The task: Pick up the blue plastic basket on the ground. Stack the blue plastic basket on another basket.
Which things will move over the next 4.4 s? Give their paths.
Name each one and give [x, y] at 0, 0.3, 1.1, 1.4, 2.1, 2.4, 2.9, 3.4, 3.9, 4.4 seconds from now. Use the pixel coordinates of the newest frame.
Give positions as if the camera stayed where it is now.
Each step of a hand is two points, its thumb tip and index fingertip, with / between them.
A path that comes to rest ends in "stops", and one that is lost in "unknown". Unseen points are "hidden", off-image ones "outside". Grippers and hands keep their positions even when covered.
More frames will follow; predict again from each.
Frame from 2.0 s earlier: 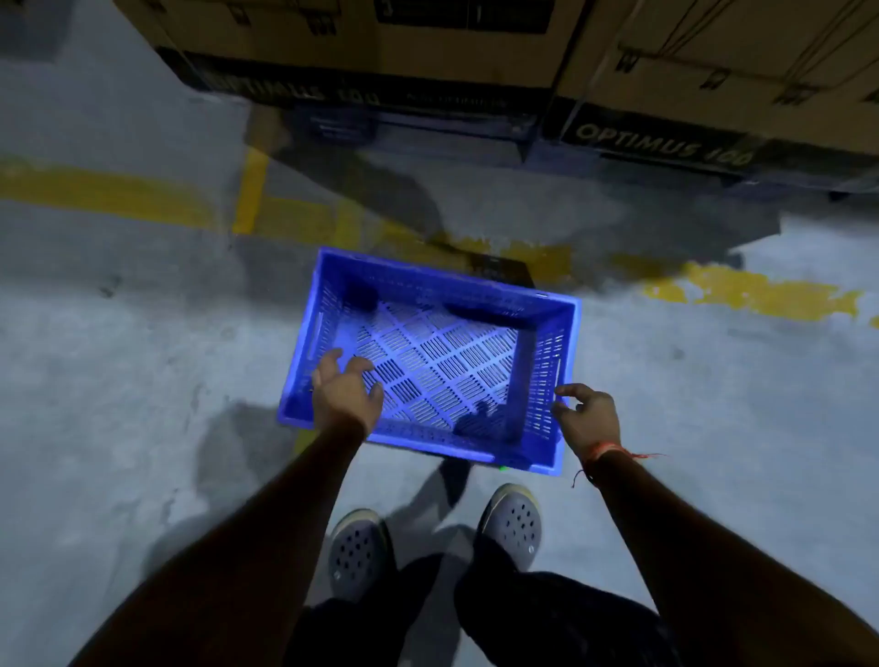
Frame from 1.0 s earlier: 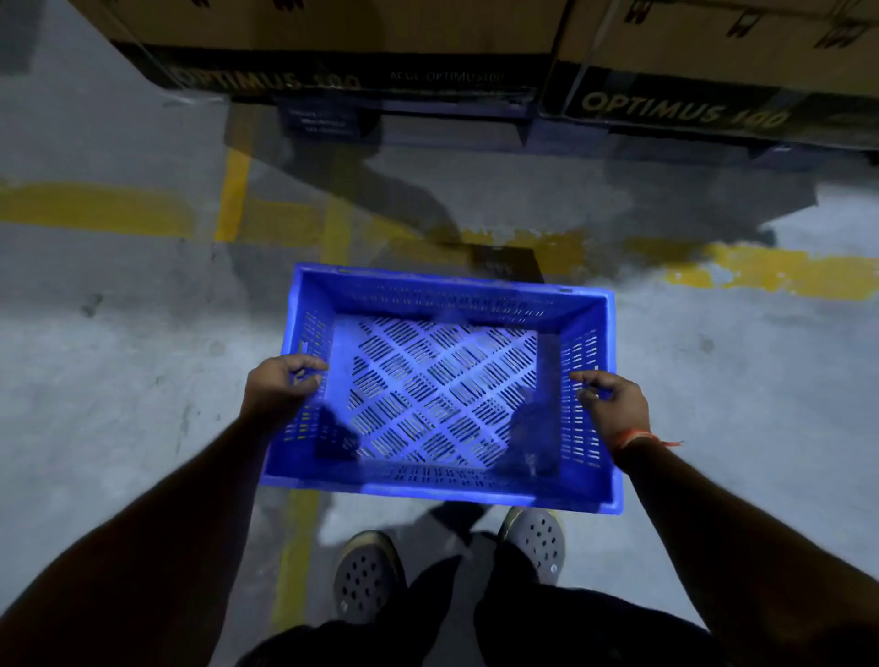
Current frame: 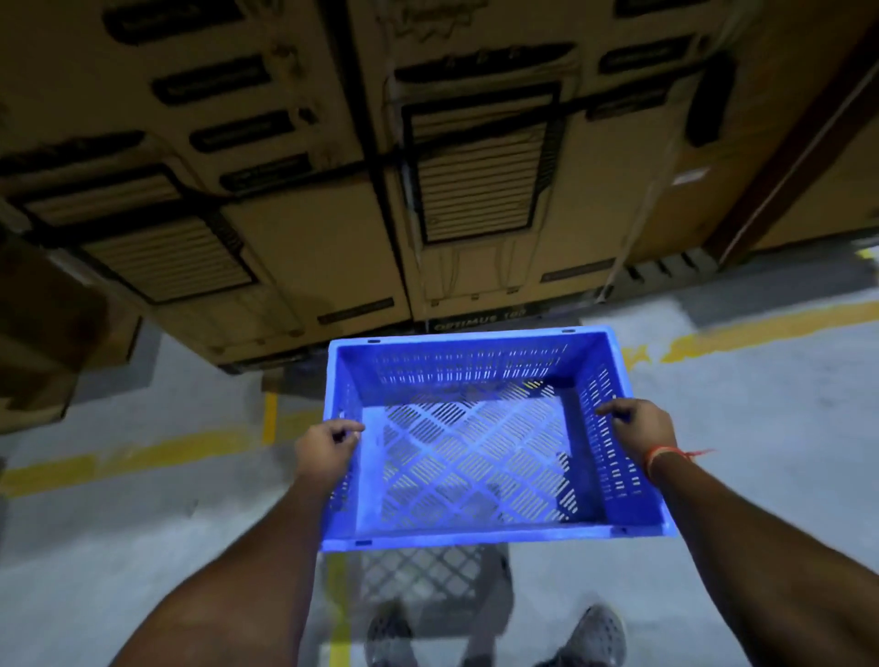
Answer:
blue plastic basket: [483, 440] [604, 407] [796, 346] [809, 350] [746, 400] [721, 409] [708, 415] [694, 413] stops
left hand: [356, 441]/[362, 436] [498, 396]/[501, 392] [732, 306]/[737, 303] [771, 320]/[773, 316] [750, 373]/[728, 374] [717, 393]/[699, 391] [696, 408]/[686, 404] [746, 391]/[729, 382] [868, 360]/[845, 349] outside/[861, 524]
right hand: [620, 429]/[598, 419] [785, 398]/[758, 386] outside outside [845, 359]/[833, 353] [816, 373]/[803, 366] [819, 378]/[801, 374] [854, 369]/[836, 357] outside [866, 422]/[851, 428]

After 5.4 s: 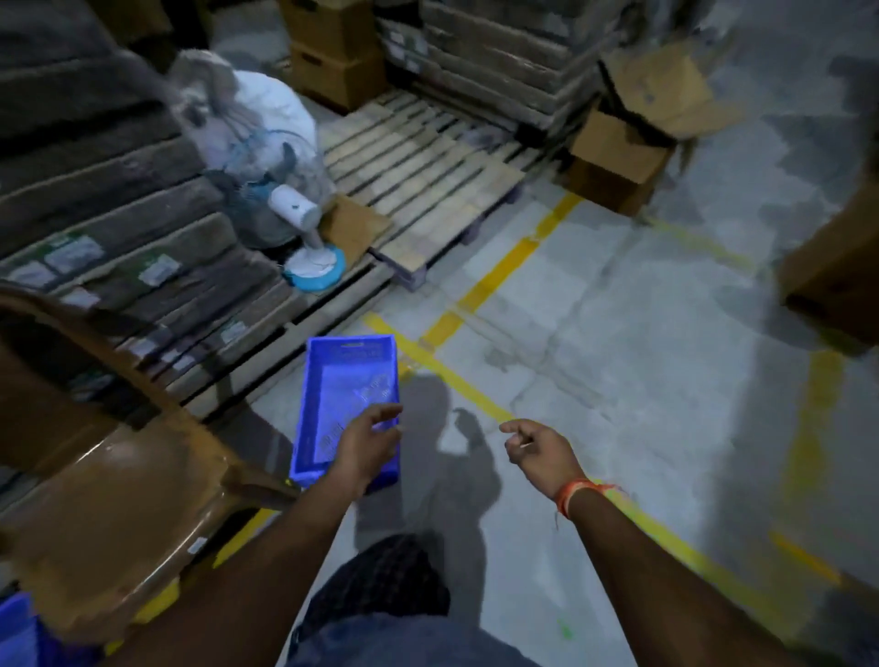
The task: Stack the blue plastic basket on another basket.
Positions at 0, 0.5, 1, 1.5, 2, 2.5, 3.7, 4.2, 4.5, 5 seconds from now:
blue plastic basket: [347, 408] [347, 408] [347, 408] [347, 408] [355, 418] [366, 413] [376, 620] outside outside outside
left hand: [399, 432]/[401, 414] [344, 351]/[341, 340] [370, 373]/[358, 370] [374, 426]/[361, 432] [362, 459]/[351, 462] [360, 465]/[358, 457] outside outside outside outside
right hand: [517, 450]/[501, 443] [438, 296]/[424, 292] [398, 277]/[387, 284] [383, 322]/[373, 325] [366, 349]/[356, 349] [362, 340]/[354, 346] [272, 511]/[265, 527] outside outside unknown

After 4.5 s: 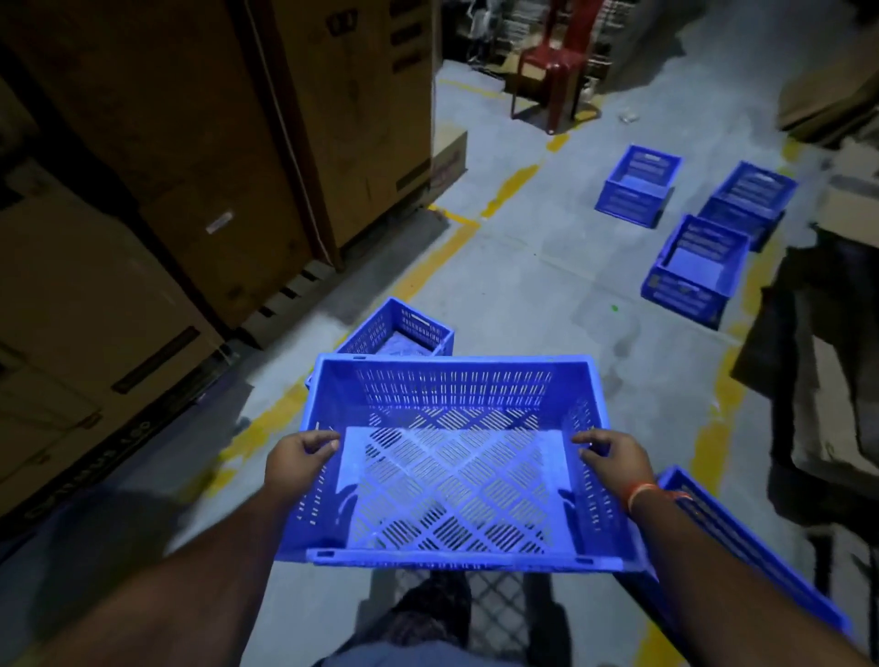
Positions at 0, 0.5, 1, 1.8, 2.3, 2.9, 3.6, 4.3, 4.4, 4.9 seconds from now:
blue plastic basket: [457, 463] [429, 321] [407, 304] [384, 334] [382, 332] [380, 331] [381, 333] [383, 337] stops
left hand: [336, 448]/[338, 443] [336, 346]/[337, 344] [351, 333]/[341, 341] [352, 382]/[329, 384] [346, 379]/[323, 380] [342, 372]/[317, 373] [337, 382]/[335, 373] stops
right hand: [580, 460]/[572, 447] [516, 287]/[507, 279] [459, 266]/[449, 264] [425, 289]/[415, 293] [418, 289]/[410, 290] [420, 290]/[409, 292] [419, 288]/[409, 292] [424, 294]/[415, 296] stops

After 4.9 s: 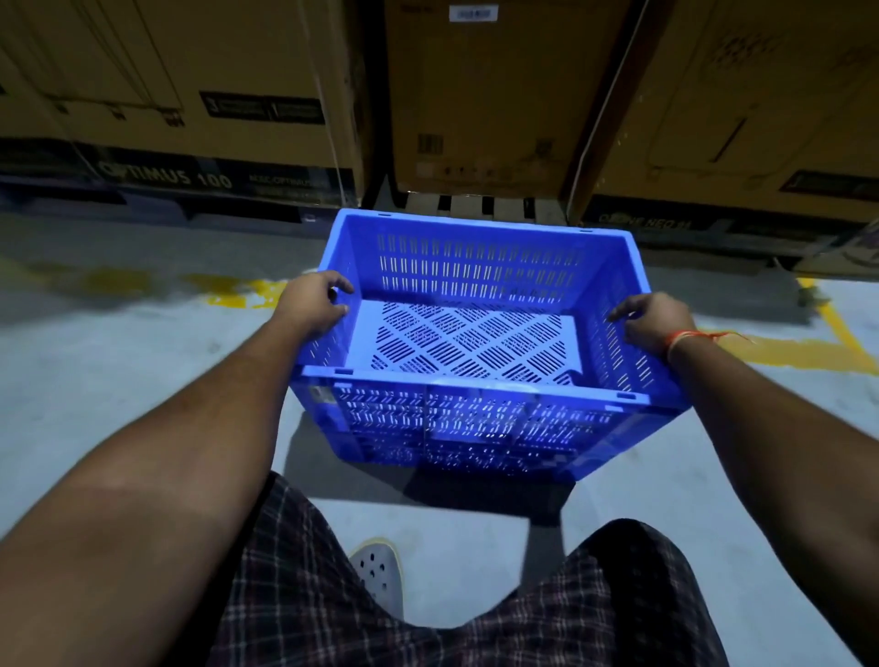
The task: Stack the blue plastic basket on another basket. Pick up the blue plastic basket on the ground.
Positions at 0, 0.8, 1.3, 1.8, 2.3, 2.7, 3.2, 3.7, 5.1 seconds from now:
left hand: [347, 308]/[349, 291] [347, 311]/[346, 293] [344, 309]/[346, 292] [396, 290]/[397, 268] [488, 280]/[487, 260] [628, 82]/[625, 71] unknown
right hand: [633, 334]/[612, 316] [634, 324]/[609, 310] [631, 323]/[610, 312] [600, 321]/[602, 298] [579, 311]/[575, 289] [733, 111]/[709, 84] unknown

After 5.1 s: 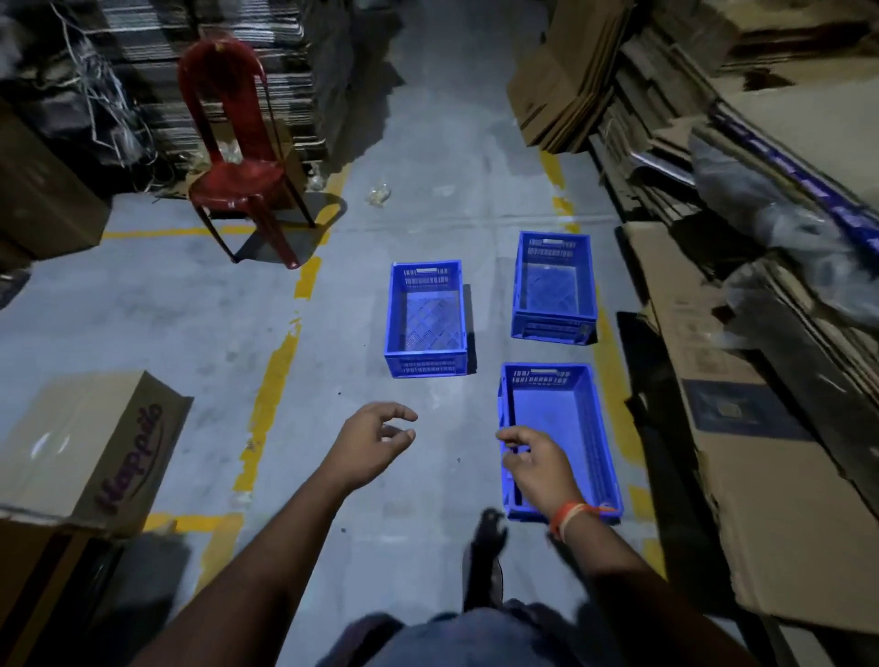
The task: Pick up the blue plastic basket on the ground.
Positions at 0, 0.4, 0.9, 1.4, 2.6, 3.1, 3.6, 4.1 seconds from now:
left hand: [411, 434]/[416, 423] [378, 326]/[383, 319] [354, 284]/[358, 279] [376, 263]/[374, 256] [417, 298]/[414, 305] [426, 326]/[421, 330] [431, 344]/[424, 345] [420, 340]/[412, 333]
right hand: [510, 462]/[497, 442] [459, 361]/[448, 347] [401, 292]/[393, 286] [424, 240]/[414, 242] [442, 240]/[435, 245] [436, 257]/[430, 260] [429, 266]/[421, 269] [431, 265]/[423, 268]

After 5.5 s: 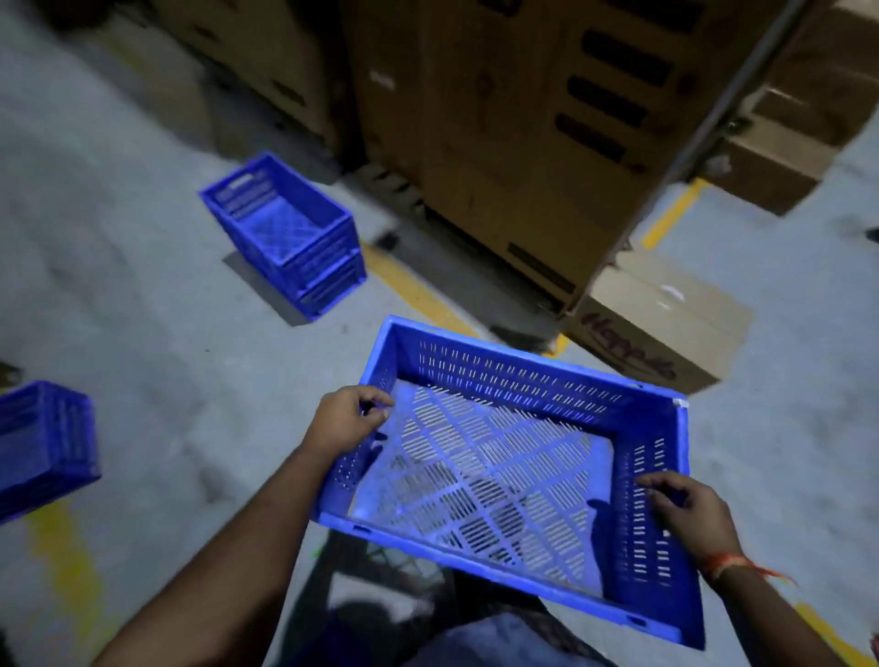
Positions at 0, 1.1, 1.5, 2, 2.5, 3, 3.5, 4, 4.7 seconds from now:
blue plastic basket: [511, 477] [248, 252] [189, 208] [158, 141] [143, 115] [163, 105] [209, 119] [246, 154] [255, 166]
left hand: [382, 418]/[391, 410] [129, 264]/[127, 256] [77, 220]/[77, 212] [61, 145]/[60, 138] [74, 99]/[70, 94] [122, 71]/[123, 69] [171, 84]/[176, 83] [213, 122]/[219, 121] [221, 136]/[233, 134]
right hand: [655, 505]/[641, 490] [364, 221]/[347, 215] [299, 178]/[284, 174] [253, 128]/[239, 118] [227, 123]/[220, 114] [221, 137]/[216, 124] [259, 154]/[259, 144] [289, 186]/[289, 179] [298, 196]/[300, 191]

